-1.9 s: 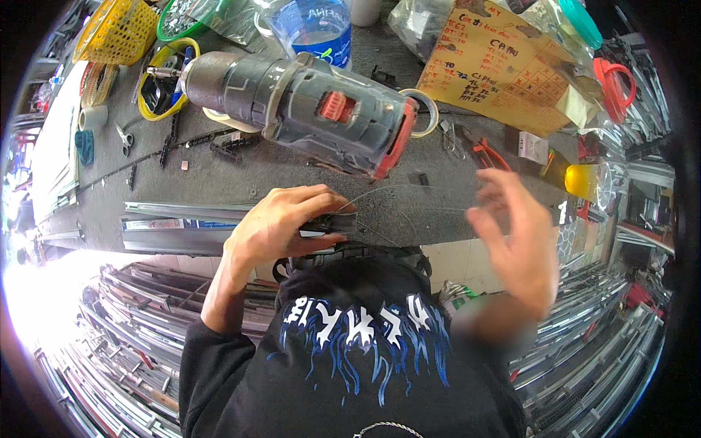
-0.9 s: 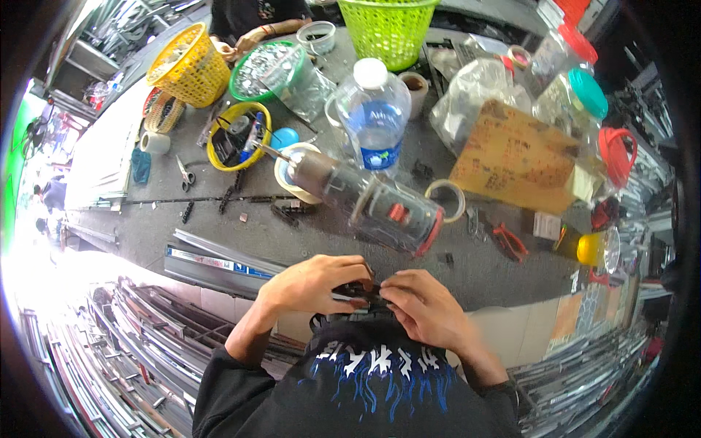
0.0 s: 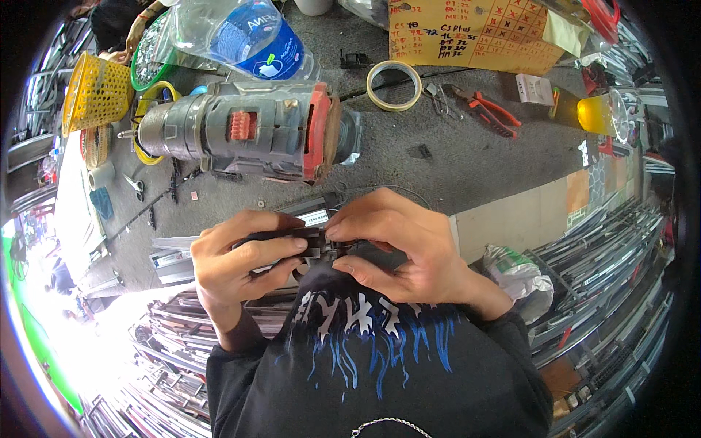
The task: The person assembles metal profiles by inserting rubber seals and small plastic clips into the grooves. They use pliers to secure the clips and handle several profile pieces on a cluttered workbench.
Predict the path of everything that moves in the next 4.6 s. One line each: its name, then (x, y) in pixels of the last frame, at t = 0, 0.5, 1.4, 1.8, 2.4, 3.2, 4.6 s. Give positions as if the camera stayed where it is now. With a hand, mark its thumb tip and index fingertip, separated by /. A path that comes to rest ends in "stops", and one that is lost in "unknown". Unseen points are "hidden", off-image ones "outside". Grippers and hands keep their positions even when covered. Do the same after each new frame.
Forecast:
gray metal profile: (241, 239) (237, 243) (243, 238) (240, 252) (229, 249) stops
small black plastic clip with cord: (330, 244) (333, 244) (324, 240) (330, 254) (336, 249) (335, 267) (333, 267)
left hand: (294, 258)/(297, 242) (302, 260)/(289, 236) (319, 266)/(297, 232) (334, 266)/(299, 220) (330, 269)/(305, 224) (323, 274)/(299, 242) (321, 282)/(307, 245)
right hand: (340, 262)/(335, 231) (340, 266)/(342, 243) (331, 267)/(346, 249) (336, 274)/(348, 248) (338, 257)/(341, 239) (340, 271)/(346, 253) (331, 278)/(350, 248)

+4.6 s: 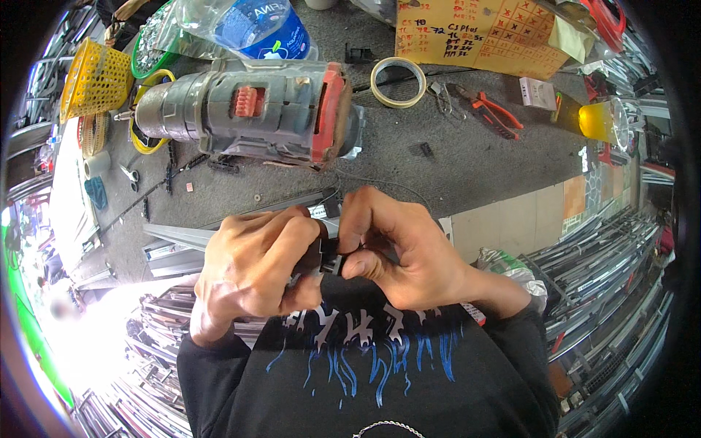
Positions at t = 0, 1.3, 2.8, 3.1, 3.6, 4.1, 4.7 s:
gray metal profile: (219, 239) (225, 241) (233, 223) (220, 234) (209, 258) (208, 264) (202, 267)
small black plastic clip with cord: (332, 263) (322, 253) (397, 197) stops
orange-handled pliers: (490, 111) (490, 111) (493, 114) (484, 203) (373, 316) (367, 322) (359, 330)
left hand: (318, 278)/(306, 239) (299, 246)/(296, 232) (332, 250)/(314, 213) (342, 291)/(300, 233) (326, 346)/(286, 278) (324, 349)/(290, 292) (320, 364)/(282, 312)
right hand: (330, 274)/(351, 243) (332, 270)/(332, 247) (485, 121)/(503, 110) (486, 216)/(455, 214) (375, 359)/(386, 335) (374, 359)/(386, 338) (361, 356)/(404, 348)

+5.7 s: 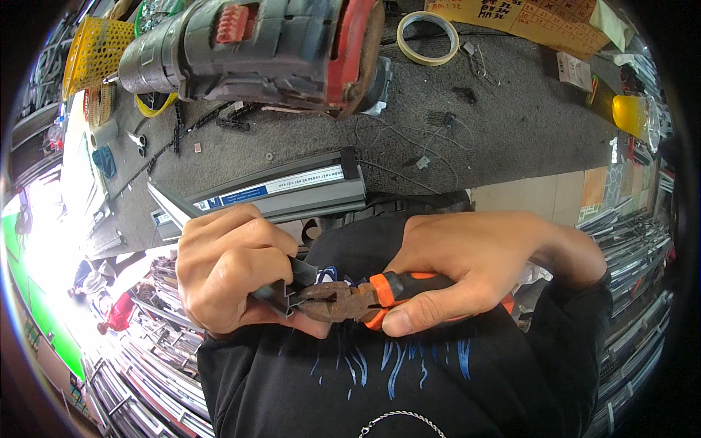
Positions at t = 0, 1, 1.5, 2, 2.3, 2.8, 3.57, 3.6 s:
gray metal profile: (197, 224) (199, 219) (217, 204) (248, 185) (238, 172) (257, 164) (235, 174) (234, 173)
small black plastic clip with cord: (423, 162) (423, 162) (423, 162) (412, 154) (405, 150) (394, 141) hidden hidden
orange-handled pliers: (381, 301) (388, 296) (510, 102) (523, 96) stops
left hand: (327, 330)/(285, 263) (331, 331)/(297, 263) (350, 281)/(301, 218) (365, 213)/(365, 180) (390, 173)/(385, 148) (370, 161)/(366, 143) (371, 169)/(384, 147) (370, 170)/(381, 148)
right hand: (382, 336)/(428, 307) (389, 317)/(422, 328) (504, 125)/(514, 115) (427, 173)/(419, 158) (407, 152)/(406, 137) (391, 145)/(397, 140) (408, 139)/(416, 121) (424, 127)/(428, 115)

